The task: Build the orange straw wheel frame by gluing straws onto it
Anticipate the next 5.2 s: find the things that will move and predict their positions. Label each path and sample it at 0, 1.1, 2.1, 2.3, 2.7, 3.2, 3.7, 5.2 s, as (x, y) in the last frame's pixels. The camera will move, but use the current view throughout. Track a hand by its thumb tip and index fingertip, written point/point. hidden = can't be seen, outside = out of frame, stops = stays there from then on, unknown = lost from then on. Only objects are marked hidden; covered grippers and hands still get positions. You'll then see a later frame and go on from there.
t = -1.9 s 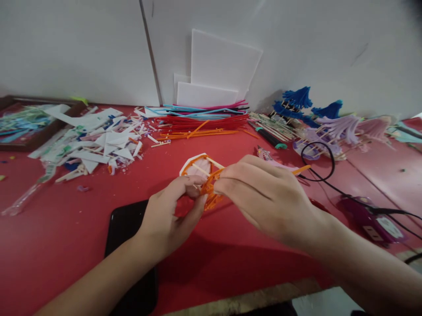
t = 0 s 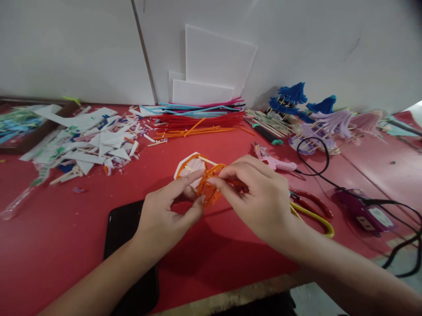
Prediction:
pink hot glue gun: (273, 162) (273, 162) (273, 162) (273, 162) (273, 162) (273, 162) hidden (280, 188)
left hand: (197, 198)/(205, 172) (198, 199)/(209, 187) (188, 192)/(197, 182) (187, 190)/(198, 185) (202, 197)/(206, 193) (201, 199)/(203, 201) (190, 184)/(192, 187) (194, 189)/(194, 193)
right hand: (218, 178)/(222, 183) (216, 176)/(218, 166) (215, 178)/(215, 175) (215, 181)/(214, 179) (218, 188)/(209, 189) (213, 188)/(204, 191) (216, 178)/(216, 192) (264, 191)/(260, 185)

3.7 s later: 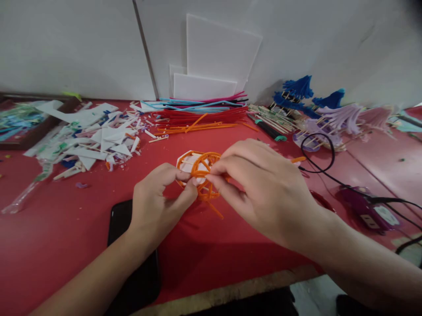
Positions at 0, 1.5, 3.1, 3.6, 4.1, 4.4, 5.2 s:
pink hot glue gun: hidden (282, 184) (261, 195) (279, 174) (293, 158) (273, 161) (284, 162)
left hand: (190, 180)/(192, 183) (194, 185)/(194, 189) (192, 185)/(194, 188) (191, 186)/(194, 189) (191, 183)/(193, 187) (193, 185)/(194, 189) (195, 188)/(195, 193)
right hand: (216, 174)/(217, 188) (265, 187)/(261, 182) (258, 197)/(259, 194) unknown

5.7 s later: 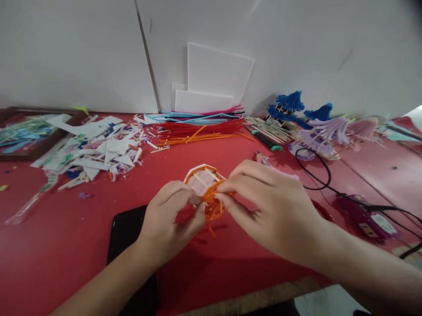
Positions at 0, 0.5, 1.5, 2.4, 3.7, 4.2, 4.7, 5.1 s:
orange and white straw wheel frame: (206, 190) (205, 189) (214, 198) (214, 192) (213, 184) (214, 182) (216, 185) (213, 186)
pink hot glue gun: (274, 169) (274, 169) (274, 169) (274, 169) (274, 169) (273, 170) (270, 180) (265, 200)
left hand: (199, 202)/(199, 208) (197, 202)/(196, 207) (203, 194)/(204, 197) (200, 198)/(200, 197) (200, 195)/(198, 197) (200, 197)/(199, 200) stops
right hand: (226, 192)/(221, 197) (220, 184)/(222, 186) (216, 188)/(204, 194) (216, 182)/(207, 192) (224, 224)/(209, 222) (286, 175)/(276, 164) unknown

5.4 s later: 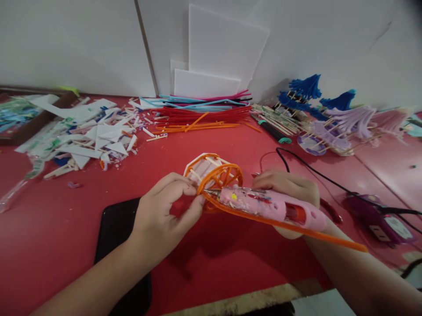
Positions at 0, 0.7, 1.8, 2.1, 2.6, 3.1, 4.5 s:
orange and white straw wheel frame: (212, 181) (213, 181) (211, 180) (209, 180) (205, 180) (202, 178) (204, 182)
pink hot glue gun: (267, 205) (270, 203) (278, 164) (279, 158) (284, 167) stops
left hand: (198, 194)/(197, 200) (199, 194)/(197, 200) (197, 194)/(195, 199) (194, 193)/(191, 199) (195, 196)/(193, 200) (194, 196)/(192, 201) (195, 201)/(197, 206)

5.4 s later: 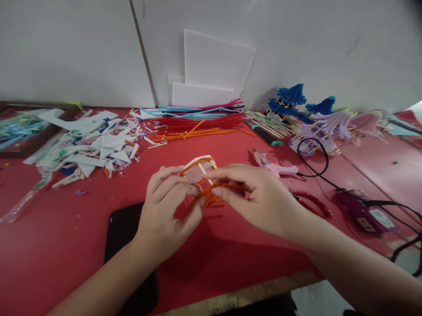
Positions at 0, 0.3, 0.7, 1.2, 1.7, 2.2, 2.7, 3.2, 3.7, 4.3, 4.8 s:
pink hot glue gun: (274, 168) (274, 168) (274, 168) (274, 168) (274, 168) (274, 168) (269, 166) (290, 188) (261, 205) (263, 205) (266, 199)
left hand: (197, 197)/(199, 196) (199, 200)/(202, 195) (194, 194)/(198, 193) (200, 200)/(202, 199) (191, 191)/(194, 194) (200, 200)/(201, 202) (203, 203)/(204, 205) (199, 198)/(199, 200) stops
right hand: (218, 188)/(204, 181) (221, 190)/(202, 181) (210, 185)/(202, 183) (213, 182)/(207, 187) (219, 210)/(216, 219) (225, 231)/(217, 234) (278, 166)/(270, 156) (269, 194)/(262, 184) (257, 214)/(249, 198) (260, 213)/(256, 198) (262, 203)/(256, 195)

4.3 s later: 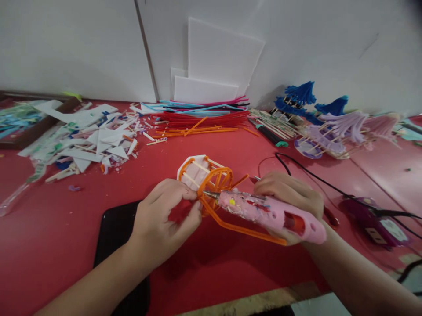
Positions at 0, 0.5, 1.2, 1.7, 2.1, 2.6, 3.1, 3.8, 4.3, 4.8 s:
pink hot glue gun: (267, 212) (271, 206) (273, 200) (302, 169) (270, 165) (280, 170) stops
left hand: (194, 200)/(196, 203) (194, 201)/(196, 203) (192, 200)/(193, 202) (189, 198)/(190, 201) (192, 198)/(193, 199) (196, 201)/(198, 206) (200, 206)/(202, 210) (197, 204)/(196, 207) (192, 199)/(192, 202) (193, 203)/(192, 207)
right hand: (264, 221)/(259, 204) (265, 209)/(259, 200) (268, 202)/(264, 194) (289, 175)/(286, 164) (279, 168)/(272, 156) (229, 229)/(222, 226) (246, 220)/(235, 230) (225, 191)/(222, 194) (219, 184)/(216, 188) (215, 180)/(212, 179)

